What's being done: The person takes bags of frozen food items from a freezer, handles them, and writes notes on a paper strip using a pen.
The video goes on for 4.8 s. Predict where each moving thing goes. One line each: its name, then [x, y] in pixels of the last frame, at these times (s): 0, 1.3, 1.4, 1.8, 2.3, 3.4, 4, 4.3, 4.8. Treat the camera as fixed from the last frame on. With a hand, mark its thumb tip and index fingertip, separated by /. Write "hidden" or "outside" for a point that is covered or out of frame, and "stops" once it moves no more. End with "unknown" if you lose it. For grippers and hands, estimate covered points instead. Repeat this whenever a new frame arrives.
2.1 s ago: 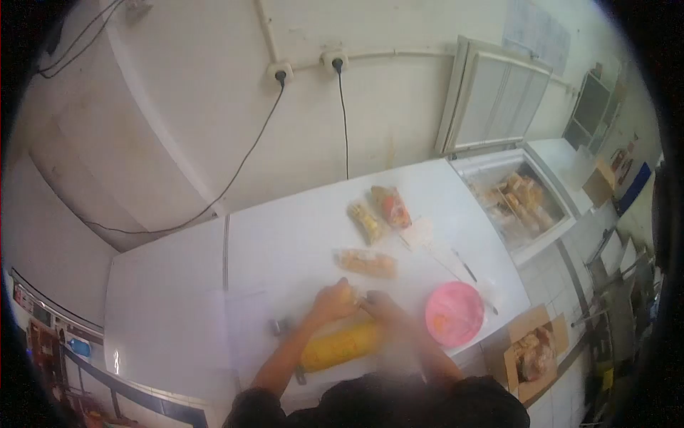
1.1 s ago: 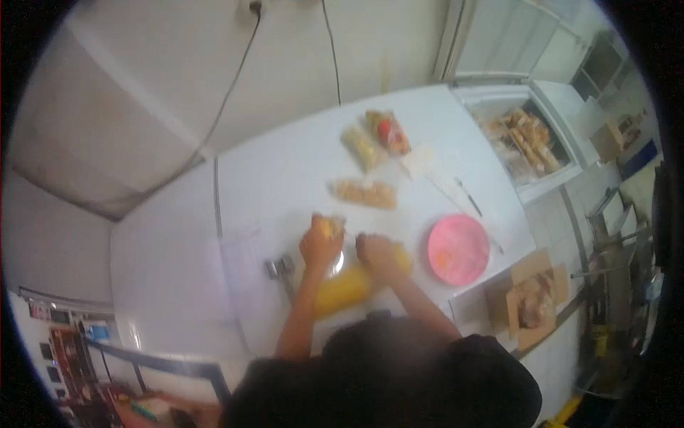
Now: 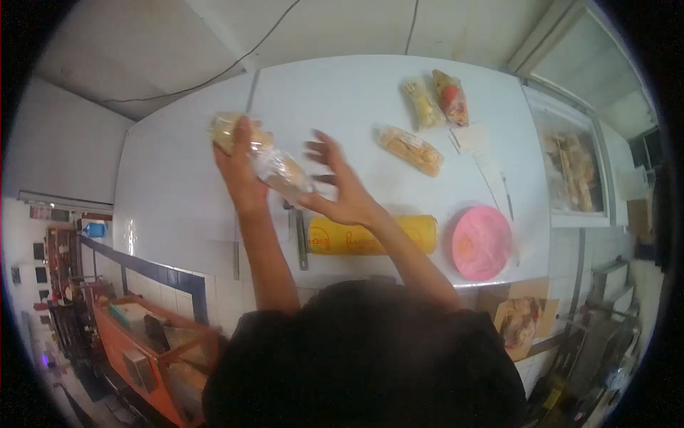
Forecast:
small clear bag of yellow frozen food: [254, 153] [410, 119] stops
yellow roll of cling film: [372, 235] [377, 265] [377, 264] [415, 249] [410, 243] [387, 234] stops
clear labeled bag of beef patties: [557, 189] [557, 189] [557, 189] [557, 189] [557, 189] [557, 189] [580, 176] [594, 193] [594, 194]
left hand: [241, 119]/[235, 119] [373, 284]/[373, 242] [374, 285]/[376, 243] [389, 275]/[383, 231] [401, 247]/[391, 230] [501, 276]/[493, 270] [569, 208]/[564, 195] [593, 192]/[585, 176] [591, 206]/[582, 193]
right hand: [308, 180]/[321, 145] [422, 146]/[435, 129] [435, 183]/[447, 178] [423, 252]/[435, 240] [468, 308]/[479, 289] [565, 212]/[570, 205] [589, 178]/[586, 180] [608, 186]/[602, 184] [608, 205]/[603, 191]

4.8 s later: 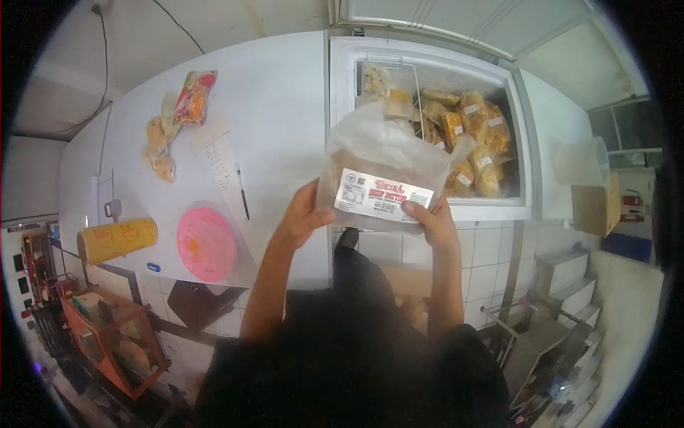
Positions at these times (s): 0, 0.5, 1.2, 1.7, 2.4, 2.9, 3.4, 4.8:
clear labeled bag of beef patties: [385, 180] [358, 213] [277, 283] [210, 330] [210, 326] [222, 317] [235, 309] [230, 322]
left hand: [339, 207]/[334, 182] [329, 228]/[324, 200] [273, 301]/[225, 270] [191, 364]/[195, 338] [221, 371]/[168, 339] [236, 357]/[168, 332] [249, 354]/[178, 324] unknown
right hand: [402, 205]/[408, 174] [384, 230]/[384, 194] [301, 306]/[293, 286] [234, 363]/[242, 315] [238, 360]/[236, 331] [259, 350]/[251, 321] [270, 337]/[261, 311] [249, 353]/[246, 332]

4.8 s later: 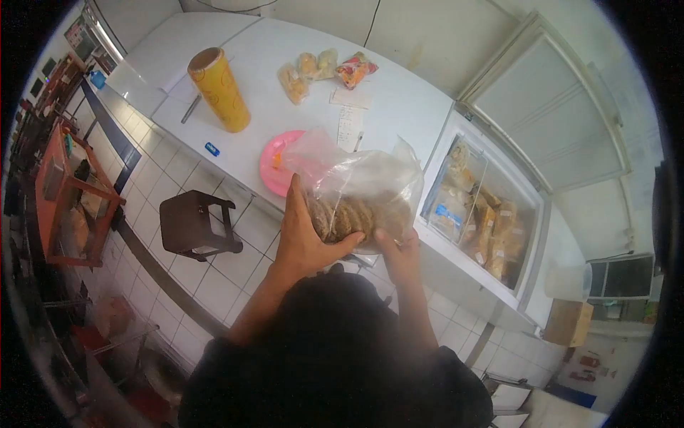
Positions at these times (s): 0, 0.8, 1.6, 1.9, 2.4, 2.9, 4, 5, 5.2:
yellow roll of cling film: [220, 91] [220, 91] [220, 91] [220, 91] [220, 91] [220, 91] [220, 91] [224, 85] [247, 86]
clear labeled bag of beef patties: [358, 203] [325, 199] [306, 251] [305, 272] [292, 288] [265, 295] [209, 261] [166, 147] [164, 128]
right hand: [376, 230]/[379, 214] [365, 221]/[353, 213] [345, 261]/[336, 269] [353, 273]/[349, 265] [334, 325]/[333, 311] [317, 328]/[299, 312] [223, 275]/[223, 267] [194, 76]/[200, 54] [238, 41]/[250, 42]

